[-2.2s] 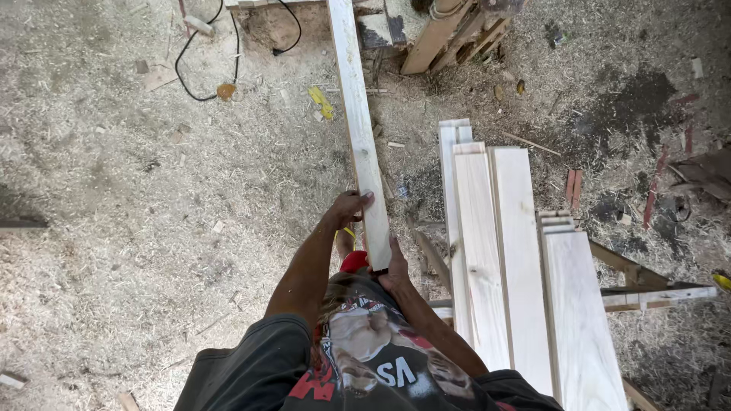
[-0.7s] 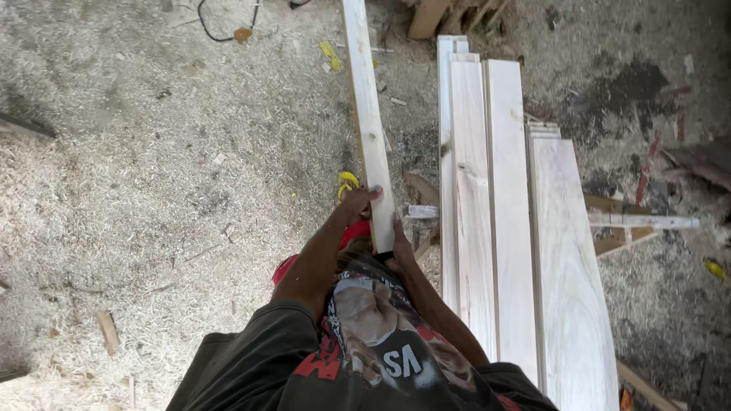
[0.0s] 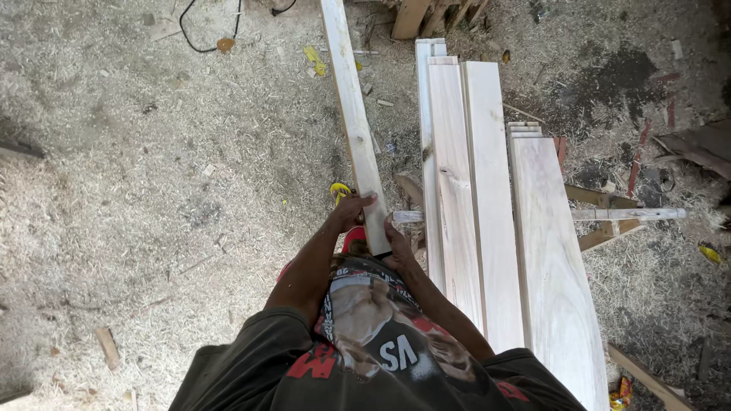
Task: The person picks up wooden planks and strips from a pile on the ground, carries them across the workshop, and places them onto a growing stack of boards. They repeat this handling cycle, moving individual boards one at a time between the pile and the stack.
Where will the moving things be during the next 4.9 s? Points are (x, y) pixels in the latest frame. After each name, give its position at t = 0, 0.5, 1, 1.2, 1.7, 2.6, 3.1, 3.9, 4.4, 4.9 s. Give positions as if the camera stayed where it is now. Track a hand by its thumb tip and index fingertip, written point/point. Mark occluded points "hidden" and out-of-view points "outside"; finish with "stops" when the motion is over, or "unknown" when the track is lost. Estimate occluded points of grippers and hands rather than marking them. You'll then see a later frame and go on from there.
long pale wooden plank: (356, 126) (359, 125) (360, 123) (360, 124) (356, 121) (350, 120) (346, 115) (344, 106) (341, 97) (340, 92)
left hand: (377, 195)/(376, 198) (382, 195)/(379, 195) (383, 189)/(376, 190) (382, 189)/(375, 190) (378, 185)/(371, 187) (370, 179)/(365, 183) (365, 175)/(359, 179) (363, 166)/(356, 173) (360, 157)/(354, 165) (359, 152)/(352, 161)
right hand: (389, 216)/(372, 219) (391, 205)/(373, 213) (393, 200)/(375, 207) (391, 199)/(373, 206) (386, 197)/(367, 203) (377, 190)/(357, 198) (372, 184)/(351, 192) (372, 177)/(353, 185) (370, 169)/(351, 179) (369, 164)/(350, 174)

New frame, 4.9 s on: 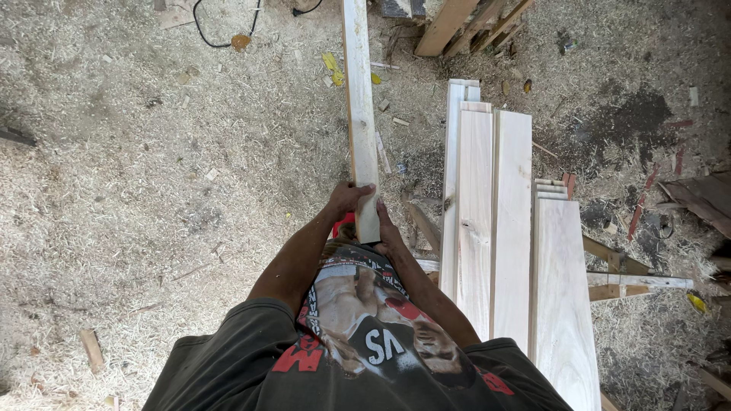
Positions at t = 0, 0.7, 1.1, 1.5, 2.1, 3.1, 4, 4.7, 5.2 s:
long pale wooden plank: (361, 120) (359, 107) (358, 103) (358, 98) (355, 90) (354, 78) (355, 77) (354, 63) (354, 53)
left hand: (374, 185)/(365, 190) (370, 174)/(362, 179) (370, 170)/(358, 175) (369, 164)/(360, 168) (366, 154)/(353, 159) (364, 145)/(349, 148) (363, 147)/(351, 152) (363, 129)/(352, 135) (363, 117)/(354, 125)
right hand: (383, 199)/(361, 204) (378, 185)/(358, 190) (377, 182)/(355, 190) (376, 174)/(353, 183) (372, 166)/(351, 175) (371, 155)/(351, 166) (372, 159)/(353, 165) (371, 140)/(349, 153) (370, 129)/(350, 144)

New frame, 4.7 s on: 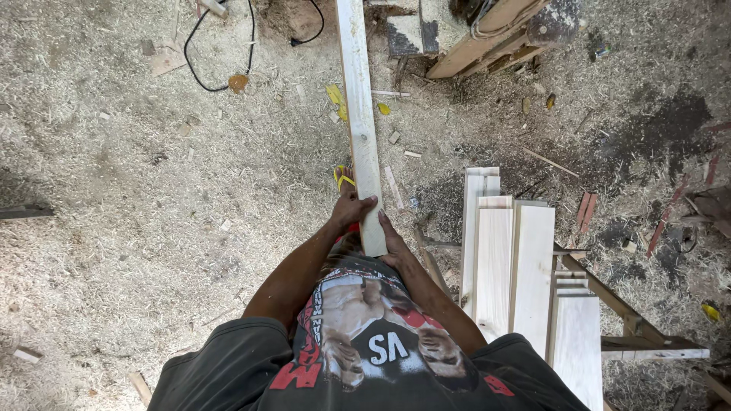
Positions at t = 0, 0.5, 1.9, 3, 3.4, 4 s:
long pale wooden plank: (362, 127) (361, 115) (357, 85) (355, 59) (354, 51) (353, 38)
left hand: (375, 199)/(363, 197) (374, 187)/(365, 189) (370, 161)/(359, 165) (368, 136)/(354, 142) (368, 129)/(352, 136) (365, 115)/(350, 121)
right hand: (383, 212)/(362, 220) (382, 200)/(362, 209) (377, 174)/(357, 183) (375, 147)/(352, 159) (374, 140)/(353, 154) (373, 126)/(352, 143)

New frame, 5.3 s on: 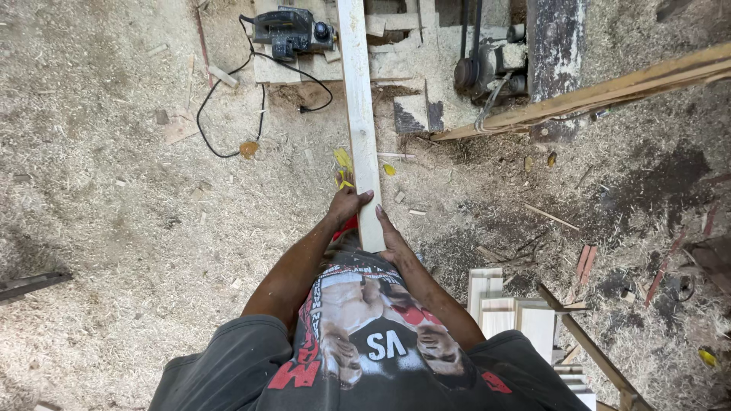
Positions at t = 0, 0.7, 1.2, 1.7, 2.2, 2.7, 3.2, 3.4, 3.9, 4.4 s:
long pale wooden plank: (362, 126) (360, 111) (361, 101) (358, 89) (357, 81) (357, 73) (356, 64) (357, 62) (357, 52) (389, 26)
left hand: (371, 194)/(364, 195) (369, 177)/(360, 180) (367, 165)/(357, 169) (367, 154)/(357, 159) (365, 143)/(356, 149) (365, 130)/(356, 138) (363, 119)/(354, 127) (362, 114)/(354, 123) (362, 99)/(353, 110) (339, 78)/(331, 84)
right hand: (380, 207)/(362, 215) (378, 189)/(356, 199) (377, 177)/(353, 188) (375, 166)/(352, 178) (373, 153)/(350, 166) (372, 141)/(350, 154) (372, 131)/(349, 146) (371, 124)/(349, 140) (371, 109)/(348, 127) (361, 91)/(400, 101)

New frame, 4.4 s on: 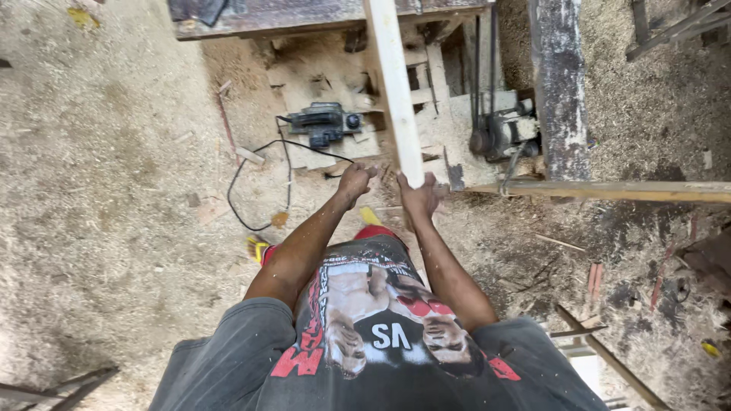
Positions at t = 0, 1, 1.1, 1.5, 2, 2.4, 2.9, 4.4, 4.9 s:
long pale wooden plank: (397, 94) (457, 13) (457, 13) (457, 13) (457, 13) (457, 13) (457, 13) outside outside
left hand: (378, 167)/(366, 167) (116, 20)/(111, 15) outside outside outside outside outside outside outside
right hand: (399, 177)/(432, 178) (152, 7)/(159, 17) outside outside outside outside outside outside outside

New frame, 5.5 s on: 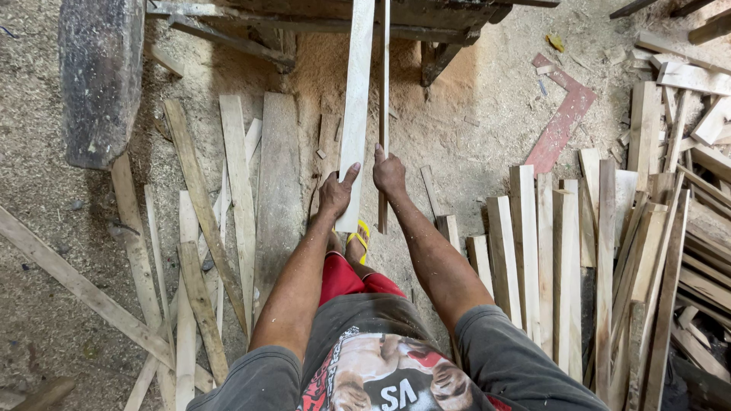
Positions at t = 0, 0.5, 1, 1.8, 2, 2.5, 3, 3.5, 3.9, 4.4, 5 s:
long pale wooden plank: (356, 115) (355, 127) (353, 134) (352, 147) (351, 148) (350, 155) (348, 160) (347, 166) (347, 174) (345, 186) (343, 205)
thin wooden strip: (385, 116) (384, 128) (384, 136) (385, 147) (385, 150) (386, 155) (386, 160) (387, 164) (388, 171) (387, 183) (387, 202)
left hand: (357, 165)/(345, 177) (357, 177)/(343, 188) (355, 185)/(344, 196) (353, 202)/(340, 213) (352, 206)/(339, 216) (351, 212)/(338, 221) (348, 222)/(336, 230) (347, 230)/(336, 236) (347, 240)/(336, 247) (345, 250)/(332, 252) (343, 267)/(333, 270)
right hand: (377, 143)/(380, 161) (376, 153)/(381, 170) (375, 162)/(381, 178) (376, 177)/(382, 191) (376, 182)/(382, 194) (378, 191)/(382, 202) (377, 199)/(382, 209) (379, 207)/(384, 216) (379, 215)/(385, 223) (378, 224)/(384, 232) (381, 241)/(388, 247)

